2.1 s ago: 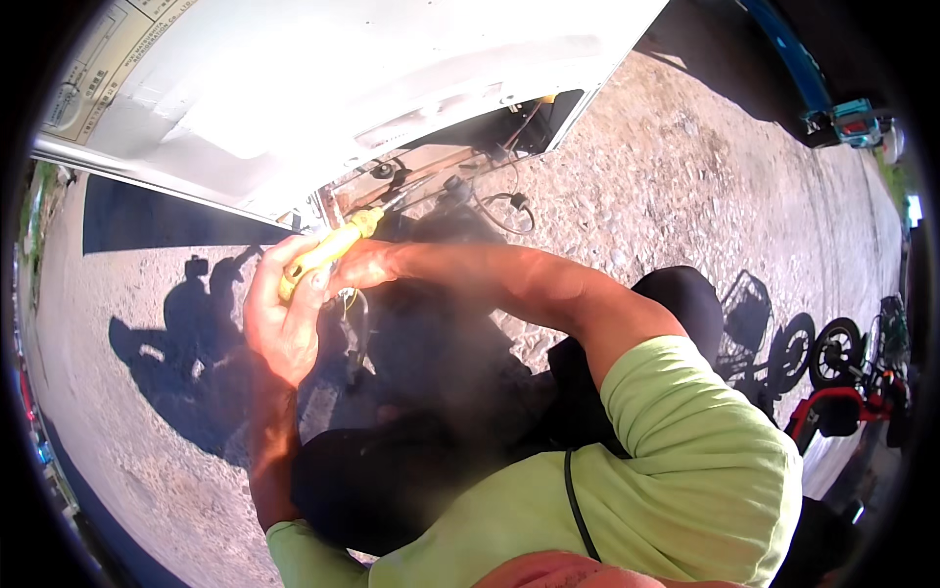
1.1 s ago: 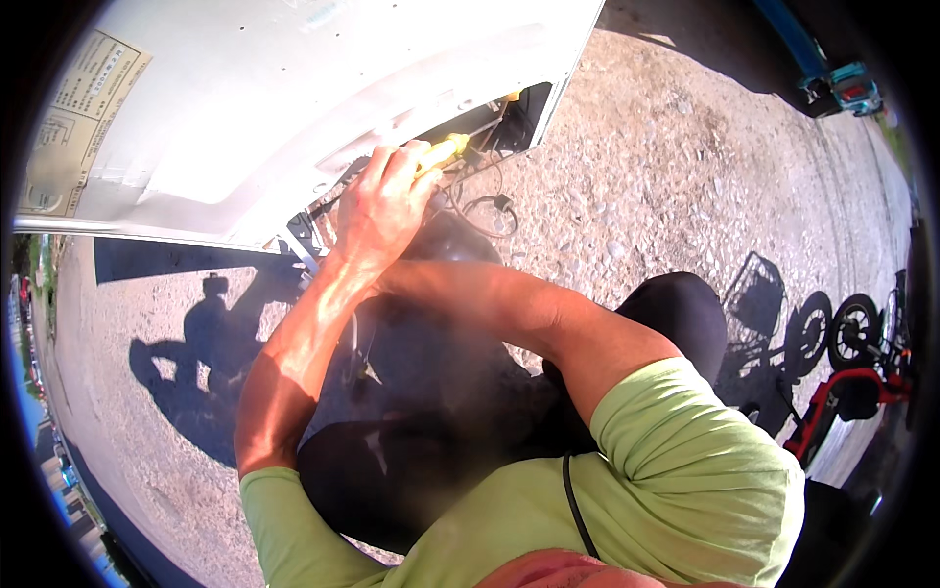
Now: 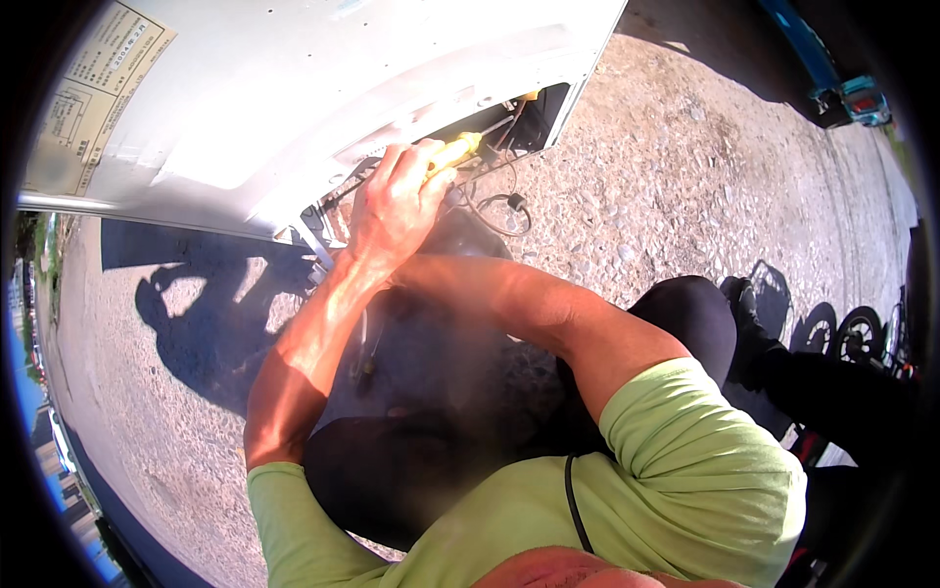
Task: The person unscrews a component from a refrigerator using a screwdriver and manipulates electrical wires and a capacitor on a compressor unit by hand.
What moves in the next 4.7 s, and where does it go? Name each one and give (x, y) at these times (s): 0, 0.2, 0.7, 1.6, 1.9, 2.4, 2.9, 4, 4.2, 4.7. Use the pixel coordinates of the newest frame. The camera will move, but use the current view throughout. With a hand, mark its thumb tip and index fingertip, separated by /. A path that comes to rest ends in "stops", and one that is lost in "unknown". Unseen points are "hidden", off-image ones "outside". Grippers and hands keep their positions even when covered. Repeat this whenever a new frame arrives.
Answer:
yellow-handled screwdriver: (460, 147) (464, 149) (421, 175) (285, 357) (285, 358) (288, 349) (280, 347) (242, 371) hidden hidden
white-sleeved wire harness with connectors: (313, 243) (317, 245) (324, 244) (339, 241) stops
left hand: (444, 175)/(438, 146) (450, 176)/(443, 146) (401, 196)/(395, 170) (267, 388)/(263, 374) (271, 388)/(266, 373) (271, 377)/(269, 367) (258, 370)/(254, 358) (228, 353)/(226, 345) (302, 308)/(298, 296) (319, 284)/(317, 277)
right hand: (318, 259)/(302, 268) (315, 265)/(299, 272) (313, 300)/(300, 289) (341, 299)/(319, 272) (340, 299)/(319, 273) (343, 295)/(327, 275) (342, 298)/(325, 273) (339, 302)/(327, 272) (339, 303)/(323, 267) (338, 306)/(329, 279)

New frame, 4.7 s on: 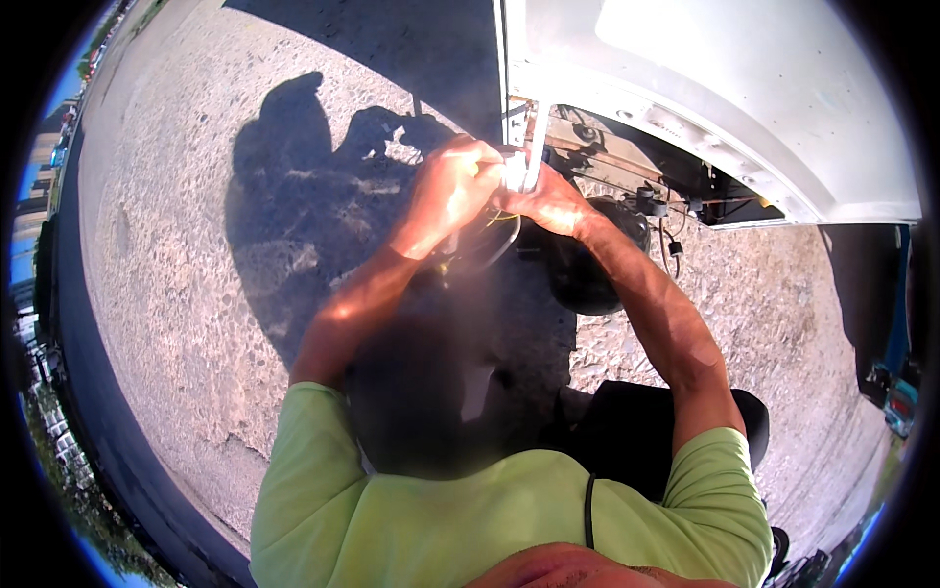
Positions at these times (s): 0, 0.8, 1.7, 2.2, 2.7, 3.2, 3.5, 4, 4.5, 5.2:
yellow-handled screwdriver: hidden hidden (440, 211) (453, 245) (454, 244) (455, 243) (455, 241) (446, 239) hidden hidden
white plastic junction box with hinged lid: (513, 171) (513, 170) (513, 172) (518, 175) (514, 167) (507, 176) (505, 180) (506, 178) (503, 180) (477, 171)
short gray power cord: (511, 241) (511, 241) (511, 241) (511, 241) (511, 241) (511, 241) (511, 241) (511, 241) (511, 241) (484, 238)
left hand: (492, 166)/(494, 159) (499, 165)/(495, 166) (460, 165)/(463, 170) (484, 180)/(483, 172) (509, 170)/(504, 153) (487, 231)/(471, 211) (492, 233)/(475, 215) (484, 233)/(467, 212) (469, 173)/(468, 180) (449, 208)/(442, 207)
right hand: (492, 200)/(492, 169) (496, 201)/(490, 166) (510, 201)/(497, 167) (532, 176)/(517, 161) (517, 184)/(506, 154) (528, 179)/(509, 154) (531, 176)/(508, 156) (519, 176)/(508, 153) (515, 176)/(506, 171) (500, 181)/(503, 183)

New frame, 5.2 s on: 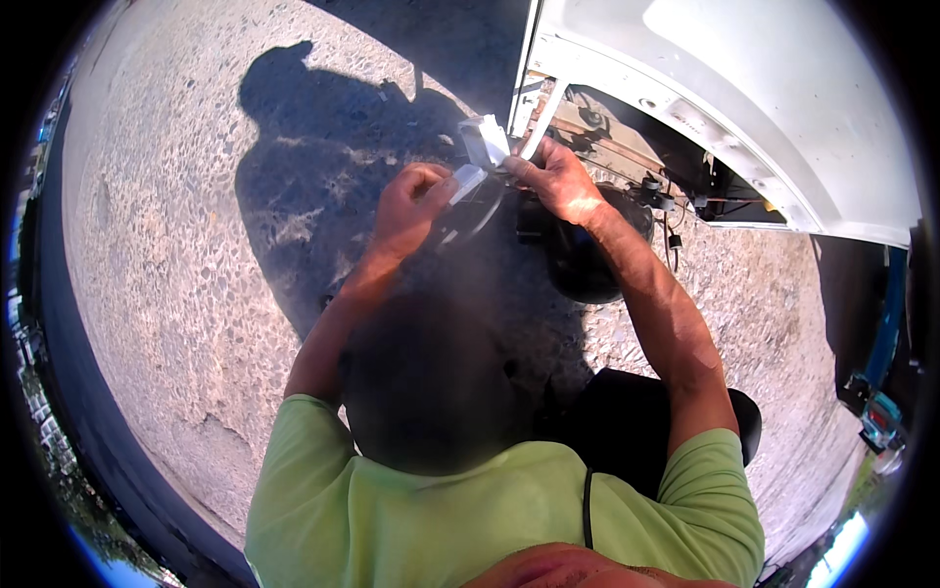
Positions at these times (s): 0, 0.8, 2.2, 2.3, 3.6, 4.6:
white plastic junction box with hinged lid: (483, 146) (476, 162) (464, 162) (461, 164) (458, 184) (476, 169)
white-sleeved wire harness with connectors: (538, 131) (538, 128) (508, 136) (508, 137) (537, 149) (551, 142)
short gray power cord: (488, 216) (518, 227) hidden hidden (509, 225) (523, 215)
left hand: (451, 182)/(443, 181) (487, 152)/(465, 137) (470, 162)/(445, 151) (468, 164)/(442, 154) (433, 155)/(454, 177) (447, 144)/(462, 155)
right hand: (507, 158)/(508, 160) (505, 166)/(506, 165) (484, 178)/(493, 167) (481, 179)/(490, 166) (504, 194)/(505, 179) (539, 156)/(555, 129)

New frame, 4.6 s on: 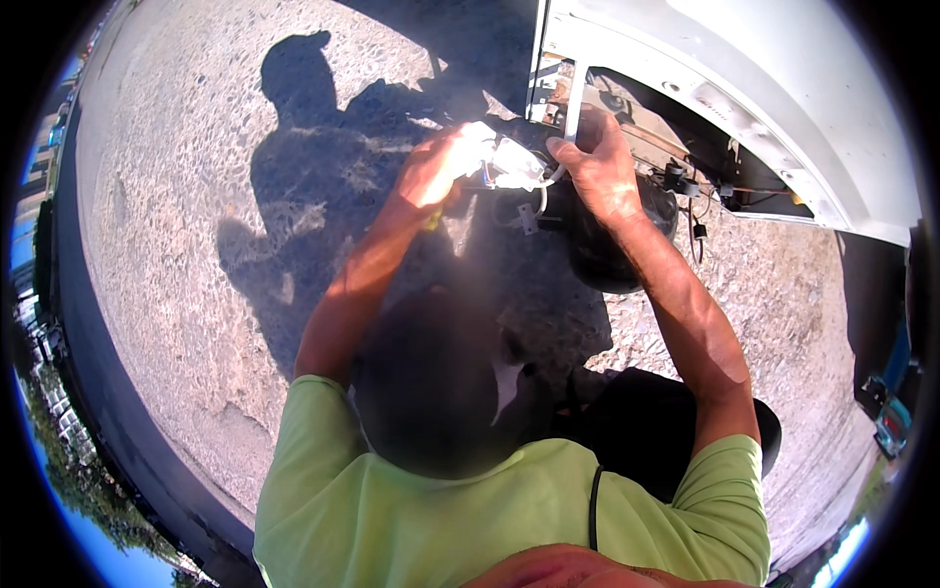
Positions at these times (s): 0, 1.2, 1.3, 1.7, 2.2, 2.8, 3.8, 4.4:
yellow-handled screwdriver: (432, 220) (443, 214) (440, 214) (439, 217) (437, 220) (409, 197) hidden (438, 210)
white plastic junction box with hinged lid: (492, 156) (500, 152) (500, 154) (508, 165) (490, 167) (405, 112) stops
white-sleeved wire harness with connectors: (570, 126) (579, 111) (582, 110) (584, 104) (579, 105) (579, 110) (568, 117) (545, 128)
short gray power cord: (542, 203) (519, 223) (524, 223) (544, 231) (525, 234) (496, 213) hidden hidden
left hand: (461, 131)/(477, 141) (473, 120)/(497, 146) (473, 124)/(497, 148) (486, 129)/(505, 152) (451, 132)/(483, 153) (380, 115)/(415, 129) (515, 166)/(513, 152) (446, 156)/(455, 148)
right hand: (557, 142)/(573, 113) (552, 169)/(553, 151) (554, 167)/(552, 151) (552, 155)/(542, 142) (544, 163)/(546, 146) (544, 175)/(543, 156) (537, 165)/(529, 146) (550, 158)/(546, 143)

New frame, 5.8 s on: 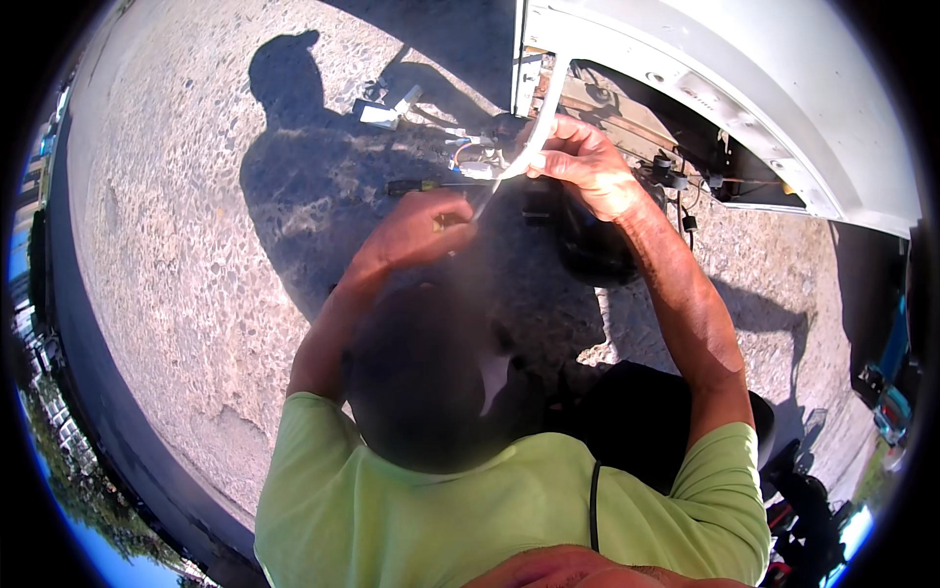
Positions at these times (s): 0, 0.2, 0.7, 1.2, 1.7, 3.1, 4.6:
yellow-handled screwdriver: (441, 223) (414, 223) (415, 223) (408, 167) hidden hidden (444, 209)
white-sleeved wire harness with connectors: (539, 135) (536, 130) (532, 133) (520, 106) (526, 104) (521, 99) (524, 95)
short gray power cord: (485, 201) (472, 198) (475, 200) (451, 146) (450, 140) (440, 143) hidden
left hand: (467, 233)/(467, 220) (444, 230)/(447, 225) (448, 240)/(453, 227) (425, 165)/(415, 156) (421, 155)/(411, 144) (523, 164)/(538, 147) (486, 95)/(477, 74)
right hand: (534, 161)/(520, 143) (528, 161)/(513, 137) (554, 167)/(553, 155) (578, 202)/(569, 182) (587, 217)/(574, 195) (583, 244)/(571, 209) (578, 217)/(569, 182)

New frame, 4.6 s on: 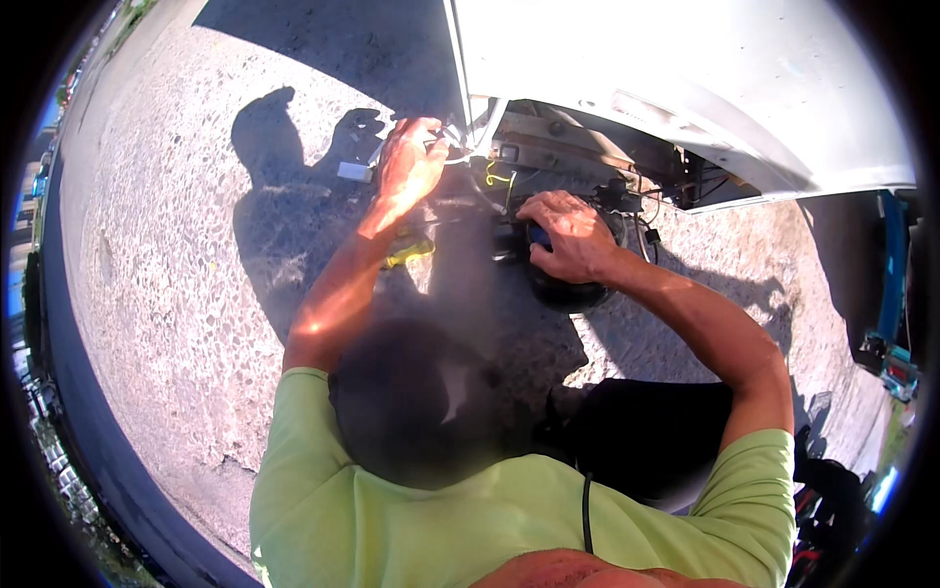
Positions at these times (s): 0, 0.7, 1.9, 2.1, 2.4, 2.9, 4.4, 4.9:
white-sleeved wire harness with connectors: (483, 138) (483, 165) (515, 179) (513, 180) (517, 182) (514, 179) (519, 181) (522, 177)
left hand: (447, 143)/(438, 124) (428, 200)/(422, 190) (453, 222)/(462, 206) (469, 225)/(477, 191) (469, 234)/(476, 211) (455, 231)/(452, 207) (458, 209)/(457, 200) (448, 202)/(451, 201)
right hand: (541, 246)/(530, 214) (526, 225)/(527, 207) (500, 220)/(497, 202) (497, 222)/(495, 208) (504, 225)/(500, 213) (513, 218)/(497, 207) (521, 203)/(527, 212) (520, 200)/(511, 208)

